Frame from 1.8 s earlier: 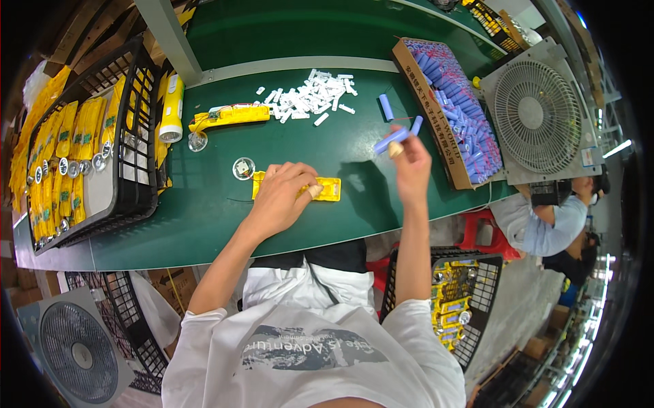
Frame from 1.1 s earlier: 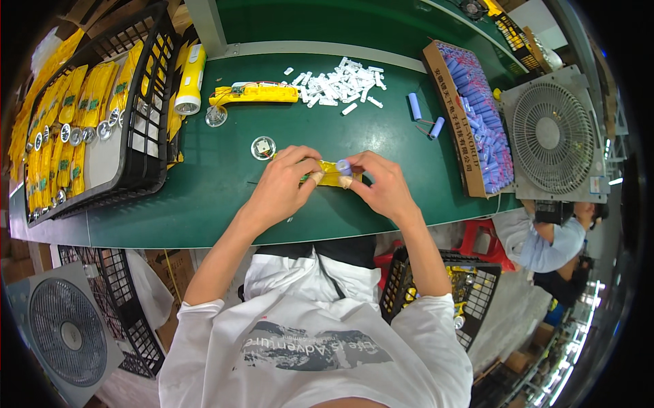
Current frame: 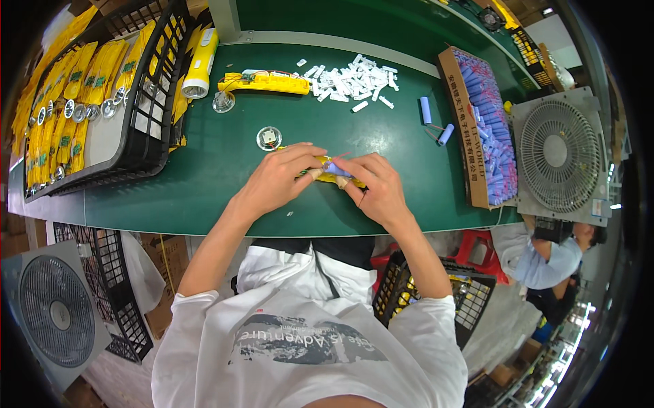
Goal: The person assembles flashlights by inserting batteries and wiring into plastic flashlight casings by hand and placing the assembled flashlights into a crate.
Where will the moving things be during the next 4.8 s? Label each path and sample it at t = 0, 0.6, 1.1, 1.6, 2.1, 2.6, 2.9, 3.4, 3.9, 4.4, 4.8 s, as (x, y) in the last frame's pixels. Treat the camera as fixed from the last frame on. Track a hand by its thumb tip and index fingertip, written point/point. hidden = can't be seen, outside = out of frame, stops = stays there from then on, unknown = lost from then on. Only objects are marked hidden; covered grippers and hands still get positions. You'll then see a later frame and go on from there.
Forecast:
yellow flashlight casing: (321, 171) (318, 166) (321, 168) (326, 168) (324, 167) (326, 166) (323, 167) (324, 168) (325, 172) (428, 259) (451, 313)
purple battery with wires: (337, 168) (335, 167) (339, 169) (341, 168) (341, 168) (341, 168) (341, 168) (341, 168) (343, 175) (436, 282) (447, 321)
small white plastic piece: (360, 106) (360, 106) (360, 106) (362, 105) (355, 104) (394, 144) (363, 166) (365, 168) hidden hidden hidden
left hand: (312, 174)/(317, 166) (316, 172)/(319, 161) (316, 175)/(319, 162) (326, 173)/(327, 162) (325, 175)/(324, 163) (323, 172)/(324, 159) (322, 172)/(320, 161) (322, 173)/(323, 161) (320, 177)/(322, 165) (313, 180)/(322, 164) (314, 187)/(321, 175)
right hand: (346, 181)/(338, 164) (350, 178)/(341, 164) (352, 185)/(338, 166) (373, 102)/(378, 100) (365, 107)/(366, 103) (396, 148)/(397, 133) (371, 173)/(375, 167) (364, 184)/(372, 184) (354, 196)/(361, 181) (420, 293)/(431, 301) (431, 323)/(435, 330)

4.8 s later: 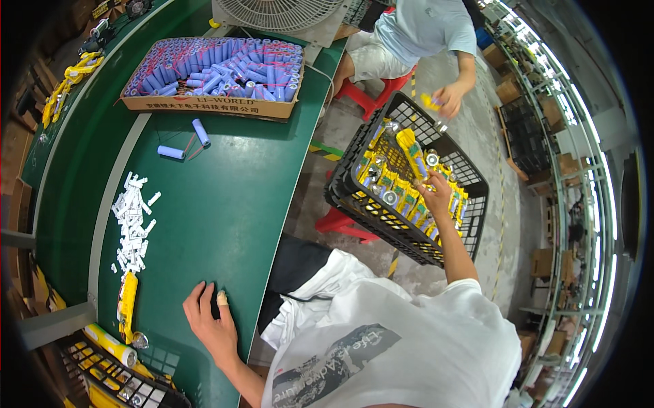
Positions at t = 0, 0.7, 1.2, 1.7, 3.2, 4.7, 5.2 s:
yellow flashlight casing: (415, 157) (432, 159) (416, 162) hidden hidden hidden hidden
yellow flashlight casing: (128, 305) (128, 305) (128, 305) (128, 305) (164, 314) (180, 307) (179, 309)
purple battery with wires: (200, 132) (200, 132) (200, 132) (200, 132) (184, 265) (174, 304) (175, 303)
left hand: (220, 296)/(210, 287) (218, 295)/(210, 286) (218, 296)/(210, 288) (216, 299)/(208, 291) (170, 310)/(164, 309) (178, 310)/(171, 305) (179, 313)/(170, 308)
right hand: (416, 182)/(426, 181) (417, 164)/(418, 176) (405, 174)/(416, 181) (404, 165)/(416, 169) (201, 270)/(189, 265) (185, 288)/(171, 295) (194, 284)/(168, 296)

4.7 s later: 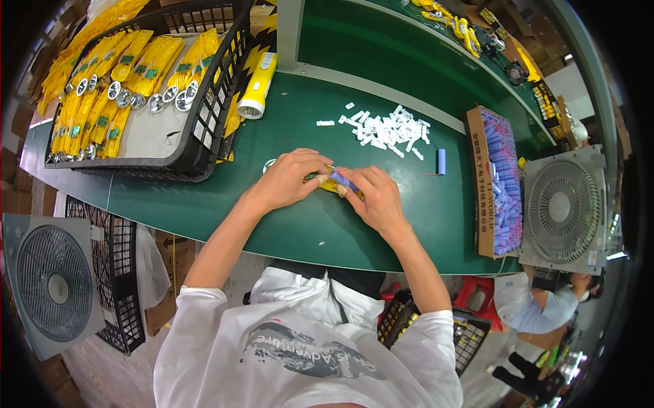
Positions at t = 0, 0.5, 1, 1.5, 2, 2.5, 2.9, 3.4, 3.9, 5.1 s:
yellow flashlight casing: (325, 181) (323, 179) (328, 180) (328, 180) (328, 180) (329, 182) (330, 183) (324, 183) (377, 226) hidden
purple battery with wires: (344, 182) (342, 181) (342, 183) (342, 183) (342, 183) (342, 183) (342, 183) (342, 183) (391, 238) hidden
small white plastic piece: (417, 153) (417, 153) (417, 153) (411, 156) (381, 187) (372, 190) (369, 189) (360, 188) hidden hidden
left hand: (323, 179)/(326, 171) (323, 182)/(325, 171) (324, 182)/(326, 171) (325, 184)/(326, 173) (325, 183)/(327, 172) (327, 184)/(329, 172) (328, 184)/(329, 174) (320, 186)/(322, 174) (323, 192)/(329, 160) (142, 88)/(134, 74)
right hand: (349, 189)/(343, 174) (352, 197)/(342, 171) (446, 157)/(453, 151) (412, 161)/(414, 152) (379, 186)/(377, 172) (382, 190)/(377, 182) (376, 187)/(373, 183) (364, 195)/(363, 176) (383, 259)/(399, 238) (457, 222)/(463, 221)

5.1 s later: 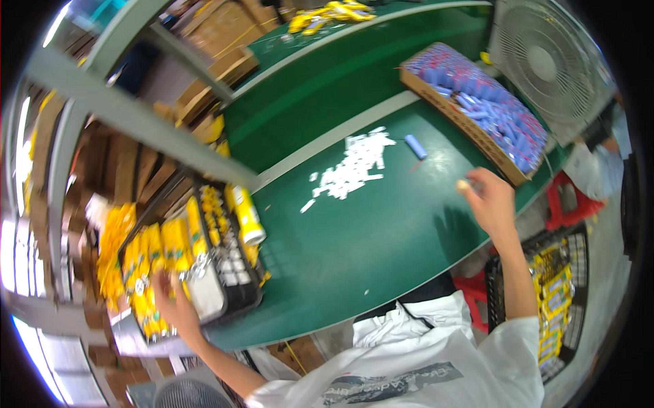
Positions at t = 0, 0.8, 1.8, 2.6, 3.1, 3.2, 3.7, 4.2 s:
yellow flashlight casing: hidden (157, 250) (362, 243) (363, 238) (363, 240) (361, 241) (365, 246) (362, 248)
purple battery with wires: (415, 147) (411, 143) (413, 195) (390, 197) (380, 221) (376, 230) (372, 238) (364, 244)
left hand: (180, 273)/(169, 267) (169, 260)/(170, 262) (366, 251)/(356, 235) (383, 241)/(374, 235) (377, 239)/(373, 237) (374, 239)/(371, 235) (358, 251)/(357, 243) (358, 253)/(355, 246)
right hand: (471, 185)/(476, 177) (404, 131)/(403, 129) (416, 192)/(407, 172) (396, 197)/(390, 192) (390, 225)/(378, 211) (391, 231)/(377, 219) (389, 235)/(377, 229) (383, 239)/(364, 238)

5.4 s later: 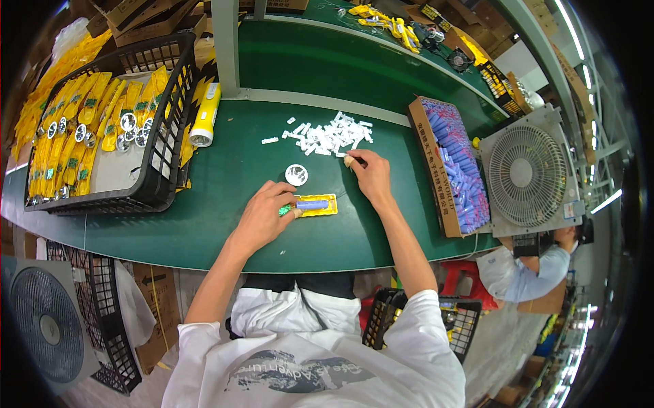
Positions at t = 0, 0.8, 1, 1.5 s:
small white plastic piece: (342, 155) (373, 209) (341, 204) (334, 200)
right hand: (349, 160)/(350, 154) (381, 210)/(380, 200) (347, 206)/(344, 197) (340, 198)/(336, 197)

